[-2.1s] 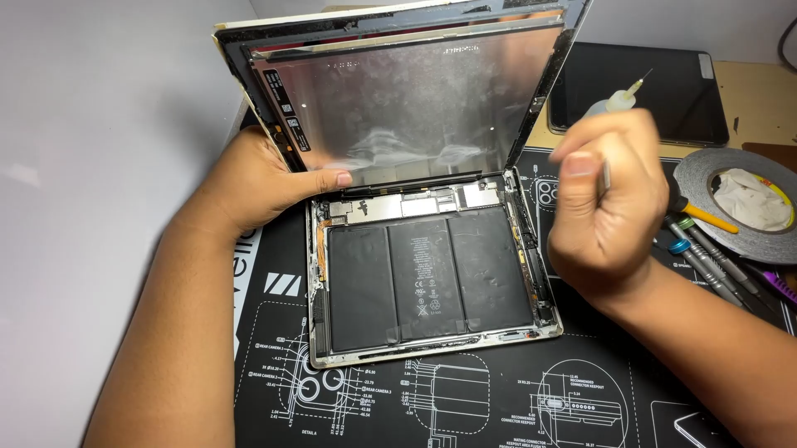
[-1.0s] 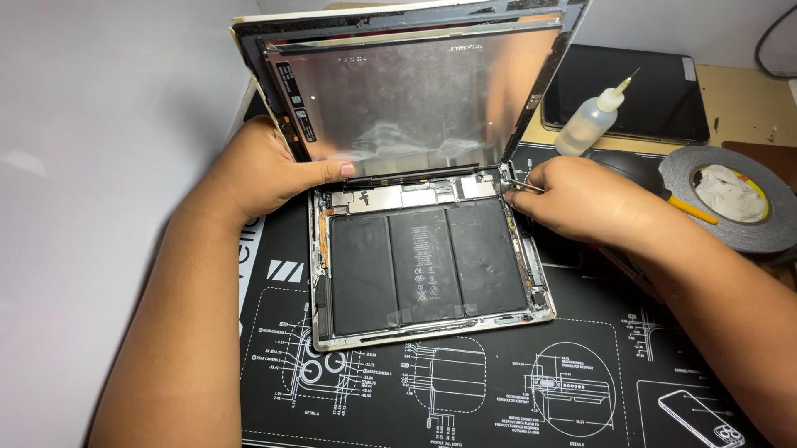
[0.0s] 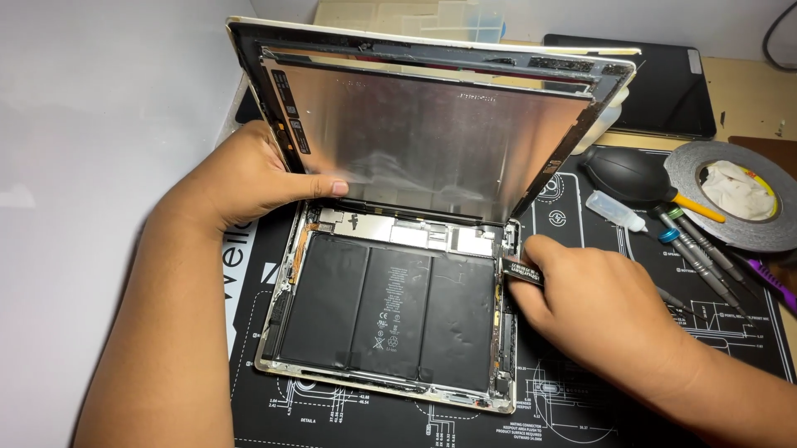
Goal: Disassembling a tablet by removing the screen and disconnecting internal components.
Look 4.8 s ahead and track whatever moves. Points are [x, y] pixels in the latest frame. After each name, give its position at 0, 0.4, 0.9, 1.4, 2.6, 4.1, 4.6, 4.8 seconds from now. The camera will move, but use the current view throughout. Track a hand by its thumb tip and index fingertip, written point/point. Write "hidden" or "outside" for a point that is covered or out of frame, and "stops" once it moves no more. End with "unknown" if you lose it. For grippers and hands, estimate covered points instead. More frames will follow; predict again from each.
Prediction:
flat black pry tool with printed label: [527, 273] [556, 243] [562, 226] [574, 276] [525, 278] [489, 282] [504, 281] [581, 248]
right hand: [521, 285]/[547, 278] [528, 223]/[557, 240] [543, 193]/[572, 231] [536, 240]/[568, 273] [519, 272]/[511, 262] [482, 285]/[475, 278] [490, 280]/[482, 273] [535, 235]/[542, 249]

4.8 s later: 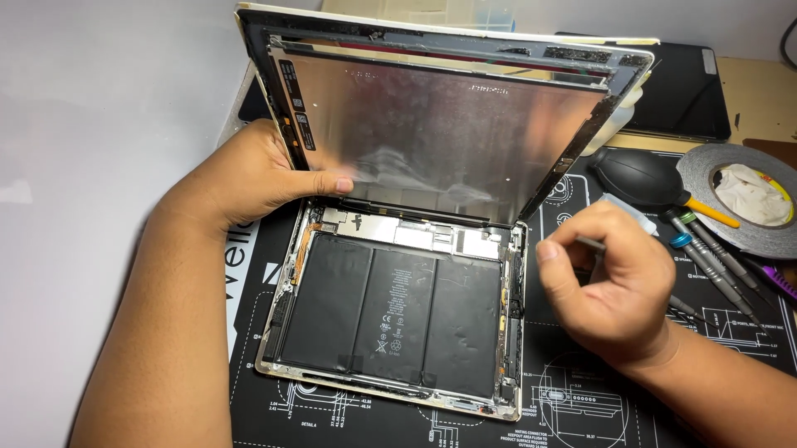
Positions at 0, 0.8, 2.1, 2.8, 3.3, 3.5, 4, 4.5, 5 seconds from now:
flat black pry tool with printed label: [590, 253] [550, 276] hidden hidden [581, 296] [581, 296] [581, 296] [581, 296] hidden
black tweezers: [634, 291] [634, 291] [634, 291] [634, 291] [634, 291] [634, 291] [591, 263] [581, 260] [482, 249]
right hand: [543, 240]/[551, 254] [579, 299]/[582, 305] [485, 277]/[449, 231] [546, 270]/[571, 283] [679, 266]/[678, 266] [655, 281]/[678, 281] [602, 277]/[615, 274] [574, 276]/[601, 265] [495, 261]/[486, 242]

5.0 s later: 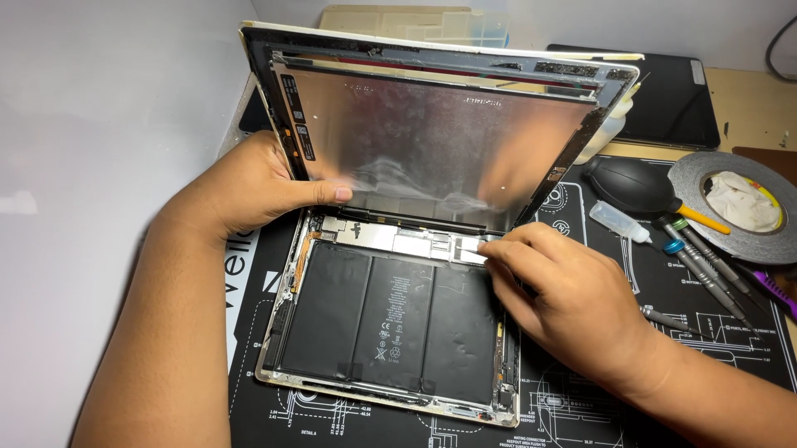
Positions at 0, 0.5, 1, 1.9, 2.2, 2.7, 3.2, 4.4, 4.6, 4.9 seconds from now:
black tweezers: [479, 254] [472, 251] [471, 249] [470, 245] stops
right hand: [493, 268]/[483, 248] [488, 257]/[484, 250] [488, 254]/[486, 249] [492, 251]/[492, 256] [490, 249]/[484, 252] [479, 254]/[476, 249] [485, 253]/[476, 248] [495, 251]/[475, 245] stops

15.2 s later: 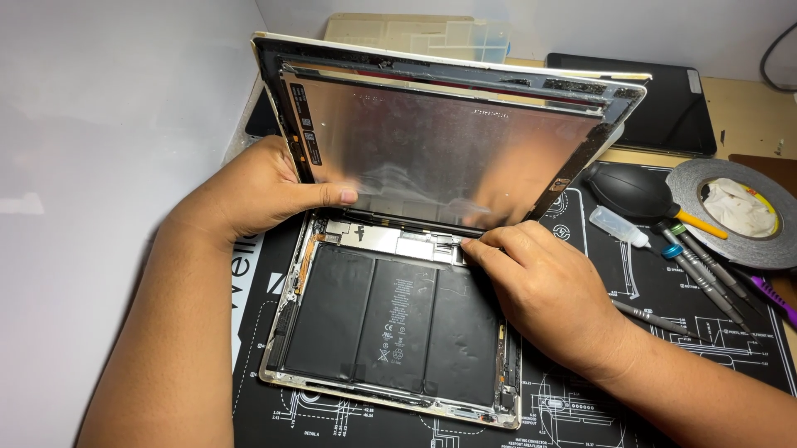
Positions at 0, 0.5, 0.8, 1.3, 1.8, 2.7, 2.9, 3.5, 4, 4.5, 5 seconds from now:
black tweezers: [460, 244] [457, 244] [455, 244] [452, 244] [453, 244] [454, 245] [454, 244] [454, 244] [453, 246] [466, 242] [615, 284]
right hand: [494, 261]/[468, 243] [490, 257]/[465, 244] [486, 256]/[462, 244] [485, 255]/[458, 243] [487, 256]/[460, 242] [488, 255]/[461, 241] [489, 256]/[462, 242] [487, 255]/[462, 241] [478, 261]/[461, 244] [486, 257]/[473, 241] [553, 255]/[576, 224]

